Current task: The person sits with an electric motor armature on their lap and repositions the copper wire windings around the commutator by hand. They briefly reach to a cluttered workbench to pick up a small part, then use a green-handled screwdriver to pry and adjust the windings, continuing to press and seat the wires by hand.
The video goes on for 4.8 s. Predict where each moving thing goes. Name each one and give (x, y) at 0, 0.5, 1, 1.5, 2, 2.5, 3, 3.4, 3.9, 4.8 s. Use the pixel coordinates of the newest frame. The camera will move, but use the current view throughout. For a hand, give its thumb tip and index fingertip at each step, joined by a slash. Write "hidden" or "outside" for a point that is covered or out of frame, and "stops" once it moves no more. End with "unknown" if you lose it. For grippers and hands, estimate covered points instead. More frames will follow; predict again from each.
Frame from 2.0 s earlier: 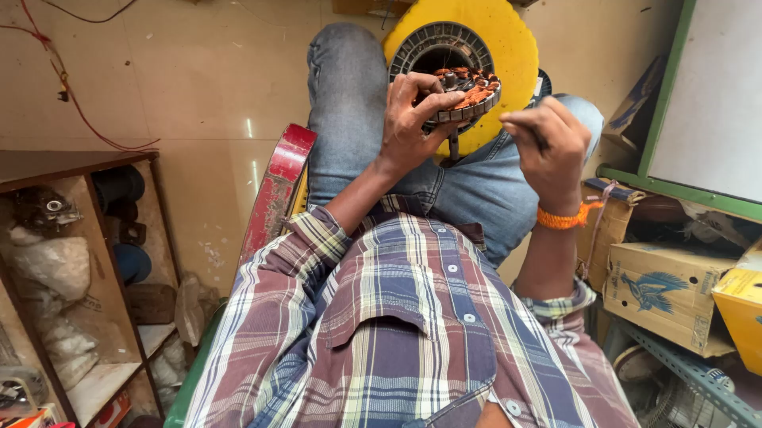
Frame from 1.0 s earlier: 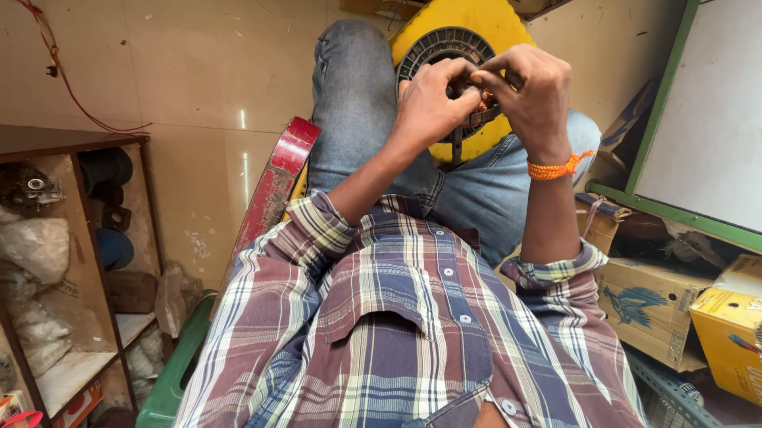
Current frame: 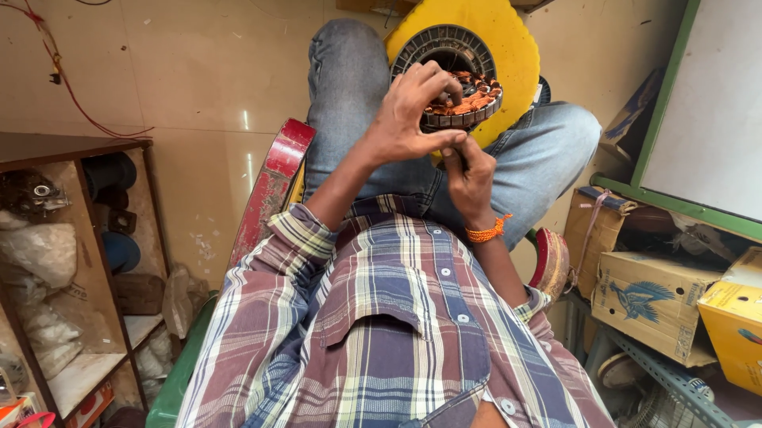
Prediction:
left hand: (466, 134)/(455, 97) (478, 124)/(458, 92) (485, 121)/(463, 87) (484, 120)/(462, 85) (488, 128)/(459, 93) (462, 88)/(468, 85) (449, 97)/(450, 99) (479, 126)/(472, 88) (477, 124)/(474, 92) (476, 127)/(466, 90)
right hand: (445, 141)/(444, 136) (508, 118)/(516, 118) (485, 73)/(486, 71) (488, 66)/(494, 65) (464, 60)/(475, 53) (470, 99)/(485, 97) (445, 135)/(449, 138) (490, 125)/(495, 129) (490, 112)/(499, 111) (465, 72)/(476, 64)

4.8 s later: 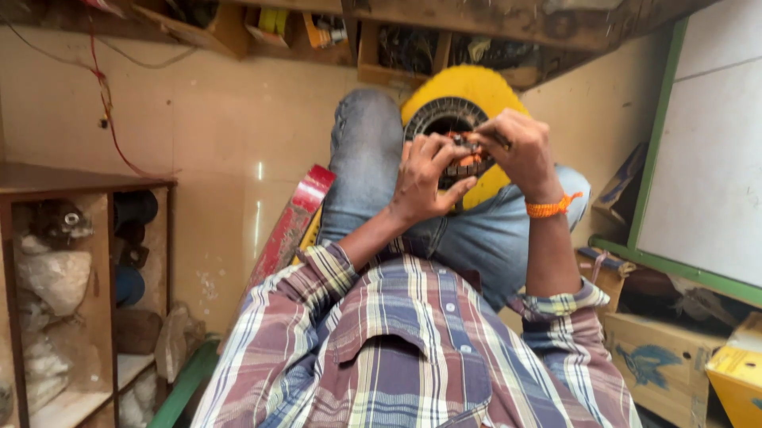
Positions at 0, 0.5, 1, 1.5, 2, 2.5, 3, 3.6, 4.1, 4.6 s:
left hand: (479, 179)/(470, 148) (470, 150)/(474, 144) (467, 157)/(471, 155) (460, 164)/(469, 158) (480, 183)/(466, 152) (481, 175)/(467, 150) (486, 172)/(470, 146) (493, 156)/(463, 148) (460, 142)/(467, 147) (457, 141)/(464, 145)
right hand: (470, 133)/(479, 127) (473, 152)/(484, 150) (481, 192)/(486, 189) (449, 196)/(452, 194) (463, 183)/(461, 180) (515, 175)/(517, 172) (487, 141)/(487, 136) (478, 127)/(486, 123) (481, 164)/(493, 161) (472, 183)/(478, 186)

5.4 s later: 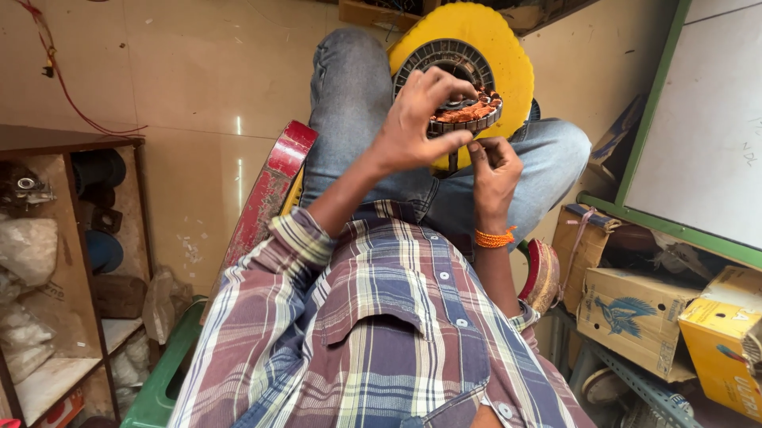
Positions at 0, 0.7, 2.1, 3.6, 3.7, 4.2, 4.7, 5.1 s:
left hand: (466, 136)/(466, 96) (471, 133)/(473, 104) (476, 132)/(480, 99) (454, 105)/(461, 107) (456, 127)/(457, 109) (463, 132)/(465, 105) (469, 131)/(468, 103) (477, 131)/(472, 104)
right hand: (471, 133)/(474, 139) (483, 142)/(487, 144) (479, 86)/(487, 83) (451, 149)/(454, 148) (453, 147)/(454, 148) (508, 141)/(516, 137) (495, 117)/(500, 116) (488, 95)/(491, 91)

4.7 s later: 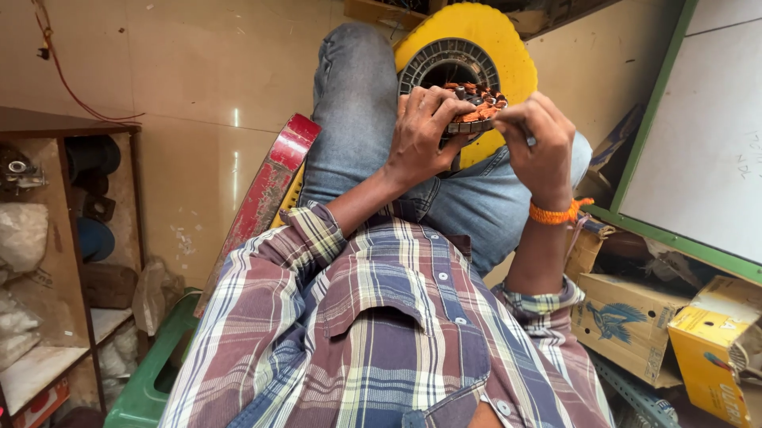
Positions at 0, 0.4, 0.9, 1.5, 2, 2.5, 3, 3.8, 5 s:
left hand: (471, 132)/(472, 104) (479, 132)/(476, 105) (487, 125)/(465, 106) (471, 109)/(480, 103) (473, 107)/(476, 103) (466, 115)/(467, 117) (466, 138)/(462, 112) (477, 135)/(478, 104) (473, 110)/(462, 80)
right hand: (498, 119)/(504, 119) (492, 96)/(495, 92) (489, 83)/(499, 78) (483, 132)/(494, 120) (496, 143)/(501, 138) (450, 153)/(454, 149) (455, 142)/(453, 135) (495, 107)/(498, 103) (470, 83)/(482, 78)

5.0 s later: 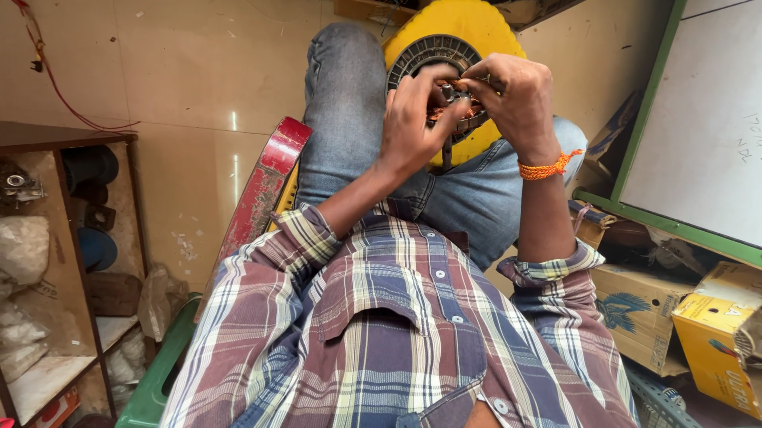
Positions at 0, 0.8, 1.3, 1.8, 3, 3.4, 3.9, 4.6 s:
left hand: (466, 106)/(453, 75) (447, 110)/(455, 106) (462, 139)/(451, 107) (467, 134)/(470, 107) (471, 127)/(466, 96) (480, 128)/(474, 95) (473, 139)/(465, 107) (446, 110)/(453, 107)
right hand: (462, 78)/(474, 73) (455, 141)/(461, 138) (458, 141)/(456, 141) (455, 140)/(454, 137) (503, 116)/(507, 112) (489, 98)/(494, 92) (475, 85)/(483, 80) (461, 135)/(471, 129)

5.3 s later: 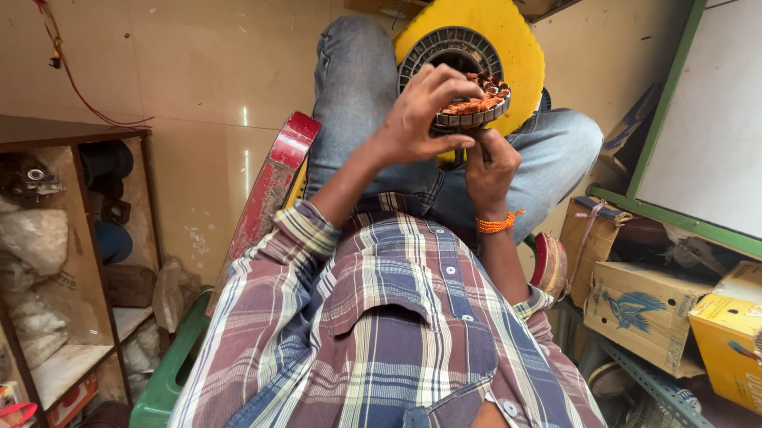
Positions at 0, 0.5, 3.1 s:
motor armature with copper windings: (470, 102) (451, 103) (445, 103)
left hand: (473, 144)/(474, 93) (449, 115)/(456, 92) outside
right hand: (470, 130)/(467, 129) (450, 122)/(450, 114) outside

